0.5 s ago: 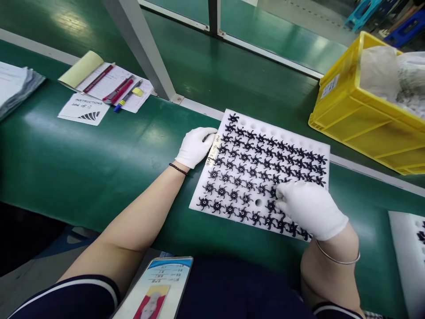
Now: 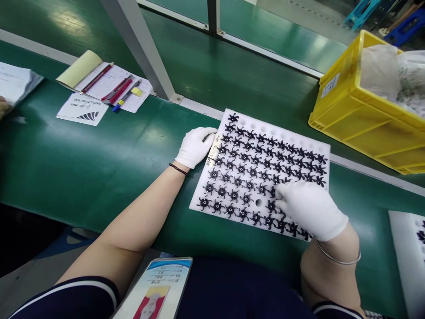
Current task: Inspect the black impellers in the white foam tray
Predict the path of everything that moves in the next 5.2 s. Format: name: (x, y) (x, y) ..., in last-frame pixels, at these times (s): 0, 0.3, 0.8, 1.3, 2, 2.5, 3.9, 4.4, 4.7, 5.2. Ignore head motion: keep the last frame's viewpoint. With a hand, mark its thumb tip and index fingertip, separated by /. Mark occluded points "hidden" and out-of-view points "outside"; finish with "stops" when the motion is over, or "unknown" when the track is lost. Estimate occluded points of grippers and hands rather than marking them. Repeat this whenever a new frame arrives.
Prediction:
right hand: (283, 198)/(288, 201) (276, 198)/(283, 200) (269, 196)/(274, 193) (275, 192)/(277, 188) (272, 180)/(272, 172) (272, 178)/(276, 175) (272, 177)/(273, 177) (277, 180)/(273, 177) stops

